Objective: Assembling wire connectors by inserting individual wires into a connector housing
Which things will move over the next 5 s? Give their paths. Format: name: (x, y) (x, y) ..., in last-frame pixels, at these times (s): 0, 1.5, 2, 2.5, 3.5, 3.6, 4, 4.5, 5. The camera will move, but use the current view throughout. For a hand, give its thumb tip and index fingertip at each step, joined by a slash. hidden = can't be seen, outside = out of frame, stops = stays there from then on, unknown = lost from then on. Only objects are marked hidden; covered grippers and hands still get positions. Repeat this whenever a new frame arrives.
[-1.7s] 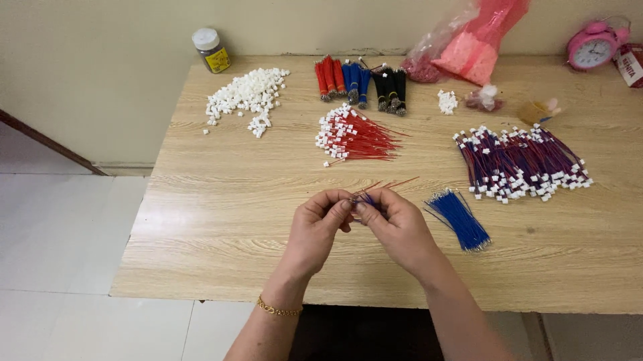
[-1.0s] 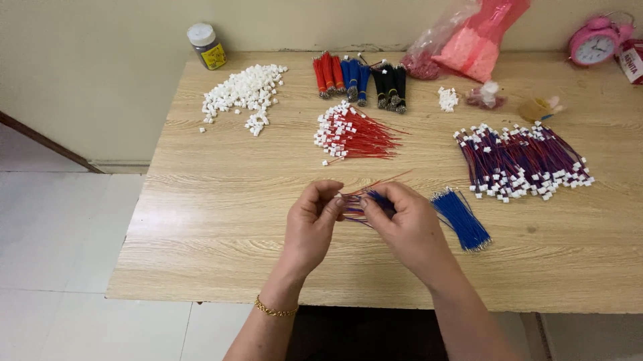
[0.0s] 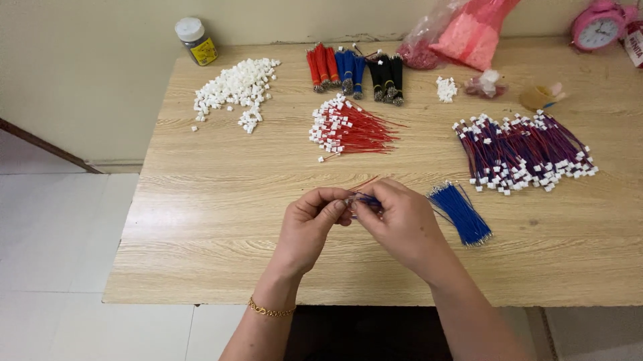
small bunch of blue wires: (369, 202) (369, 167) (355, 187) (369, 195) (363, 198) (360, 198) (361, 194) (357, 189) (403, 149)
red wire with white connector: (349, 152) (345, 164) (348, 186) (348, 195) (348, 198) (350, 198) (349, 197) (348, 191) hidden
left hand: (342, 202)/(347, 194) (324, 163)/(322, 155) (342, 187)/(342, 182) (334, 196)/(340, 192) (334, 198)/(340, 191) (336, 197)/(341, 191) (336, 197)/(342, 190) (338, 191)/(343, 186) (339, 163)/(339, 154)
right hand: (355, 205)/(356, 202) (364, 165)/(362, 168) (357, 185)/(350, 185) (352, 199)/(351, 194) (349, 199)/(354, 195) (351, 202)/(353, 197) (347, 199)/(352, 196) (351, 195)/(351, 192) (399, 153)/(396, 150)

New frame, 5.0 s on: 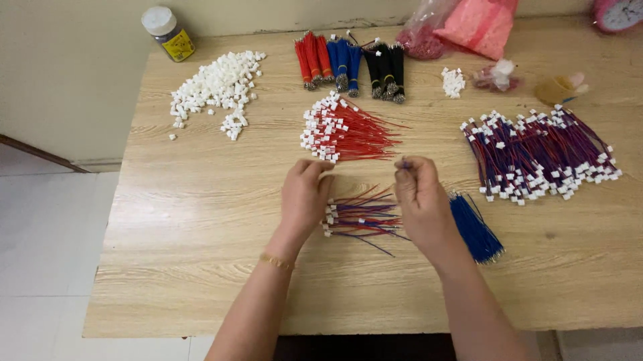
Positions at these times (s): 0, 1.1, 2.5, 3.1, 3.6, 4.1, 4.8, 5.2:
small bunch of blue wires: (406, 167) (362, 215) (368, 238) (369, 231) (370, 229) (368, 229) (359, 207) (381, 186)
red wire with white connector: (354, 161) (373, 201) (342, 232) (346, 230) (346, 230) (347, 229) hidden hidden
left hand: (332, 177)/(332, 166) (344, 215)/(346, 206) (325, 223)/(337, 224) (328, 216)/(341, 219) (330, 218)/(340, 221) (331, 218)/(342, 221) (333, 190)/(334, 184) (331, 162)/(333, 155)
right hand: (401, 173)/(398, 168) (359, 215)/(354, 212) (352, 241)/(354, 240) (354, 236)/(356, 234) (354, 234)/(357, 230) (355, 232)/(357, 229) (355, 208)/(352, 208) (372, 191)/(365, 180)

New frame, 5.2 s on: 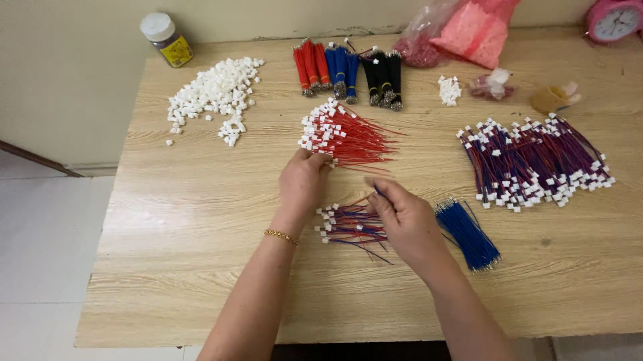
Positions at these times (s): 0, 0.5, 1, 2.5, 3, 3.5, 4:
small bunch of blue wires: (379, 193) (369, 194) (356, 224) (370, 264) (369, 256) (367, 240) (367, 223)
red wire with white connector: (360, 168) (353, 170) (377, 205) (350, 257) (353, 252) (353, 240) (359, 228)
left hand: (328, 168)/(331, 161) (328, 172)/(325, 168) (346, 220)/(346, 212) (333, 248)/(339, 236) (336, 246)/(340, 234) (340, 240)/(344, 230) (338, 212)/(337, 194)
right hand: (370, 198)/(363, 186) (374, 197)/(367, 195) (355, 226)/(349, 227) (352, 264)/(355, 261) (355, 259)/(359, 259) (357, 247)/(361, 243) (361, 227)/(359, 220)

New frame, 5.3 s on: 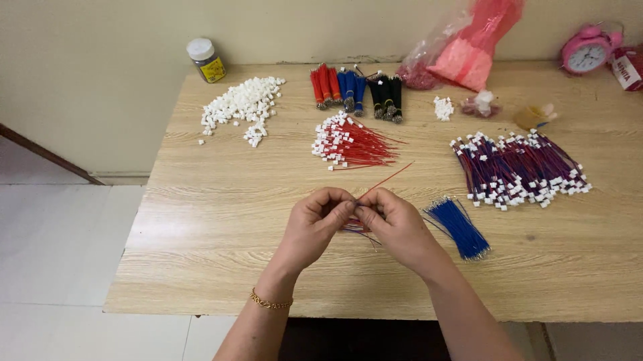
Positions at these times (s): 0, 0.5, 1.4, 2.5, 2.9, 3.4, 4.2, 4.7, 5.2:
small bunch of blue wires: (364, 206) (378, 203) (375, 206) (373, 208) (363, 200) (379, 175) (372, 204) (378, 214) (376, 211)
red wire with white connector: (383, 182) (355, 202) (352, 206) (353, 208) (350, 203) hidden hidden hidden hidden
red wire with white connector: (360, 166) (360, 166) (360, 166) (360, 166) (360, 166) (359, 164) (357, 199) (356, 210) (358, 207)
left hand: (352, 204)/(354, 201) (335, 202)/(342, 199) (336, 202)/(345, 201) (342, 204)/(349, 201) (343, 200)/(348, 199) (336, 170)/(330, 163) (340, 199)/(344, 190) (341, 208)/(345, 202) (342, 207)/(345, 201)
right hand: (360, 209)/(357, 209) (363, 204)/(362, 202) (361, 208)/(364, 210) (359, 210)/(362, 212) (354, 202)/(357, 205) (378, 178)/(378, 178) (364, 201)/(363, 200) (362, 211)/(363, 217) (365, 207)/(367, 214)

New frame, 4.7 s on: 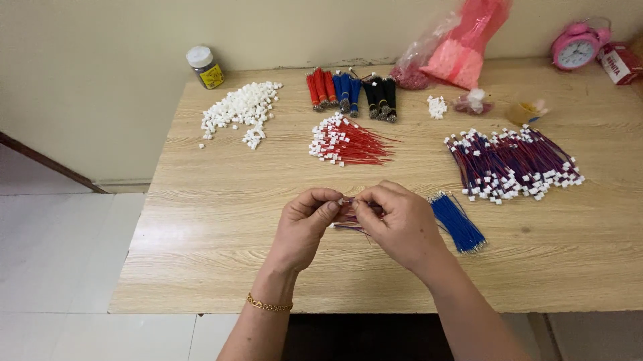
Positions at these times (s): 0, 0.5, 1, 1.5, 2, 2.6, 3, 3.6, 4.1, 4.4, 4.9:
small bunch of blue wires: hidden hidden hidden hidden hidden (454, 200) (468, 175) (380, 181) (384, 191) (380, 182) (376, 185)
red wire with white connector: (350, 203) (352, 200) (357, 194) (351, 185) hidden hidden hidden hidden hidden hidden hidden
red wire with white connector: hidden hidden hidden hidden (363, 161) (337, 163) (320, 167) (371, 182) (387, 175) (388, 171) (353, 185)
left hand: (336, 202)/(340, 196) (337, 202)/(340, 196) (344, 199)/(348, 194) (343, 188)/(343, 181) (346, 166)/(344, 162) (313, 178)/(317, 172) (290, 184)/(289, 171) (357, 190)/(359, 183) (352, 190)/(355, 189) (349, 186)/(351, 187) (337, 188)/(339, 176)
right hand: (354, 202)/(356, 208) (358, 199)/(361, 207) (359, 195)/(363, 202) (353, 191)/(354, 194) (390, 184)/(388, 182) (453, 204)/(460, 203) (465, 179)/(464, 173) (385, 186)/(380, 189) (367, 197)/(364, 192) (365, 189)/(361, 187) (363, 189)/(362, 189)

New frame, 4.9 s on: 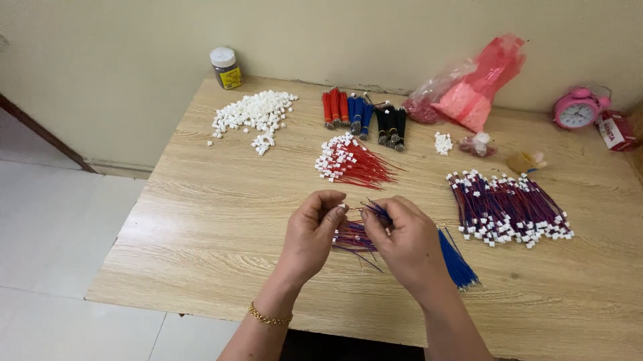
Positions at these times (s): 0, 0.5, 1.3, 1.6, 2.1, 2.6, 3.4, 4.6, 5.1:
small bunch of blue wires: (380, 213) (375, 213) (369, 210) (378, 196) (386, 189) (377, 193) (377, 197) (383, 220) (378, 223)
red wire with white connector: hidden hidden hidden hidden hidden (356, 184) (361, 180) (361, 213) (353, 220)
left hand: (341, 209)/(344, 198) (341, 212)/(346, 205) (349, 214)/(352, 207) (341, 209)/(345, 202) (326, 176)/(328, 166) (336, 178)/(335, 174) (343, 177)/(343, 170) (343, 219)/(350, 209) (345, 224)/(346, 211)
right hand: (367, 215)/(366, 214) (363, 215)/(362, 213) (363, 212)/(363, 214) (369, 202)/(363, 206) (387, 194)/(384, 197) (377, 195)/(373, 196) (375, 200)/(373, 199) (372, 216)/(371, 214) (368, 221)/(365, 221)

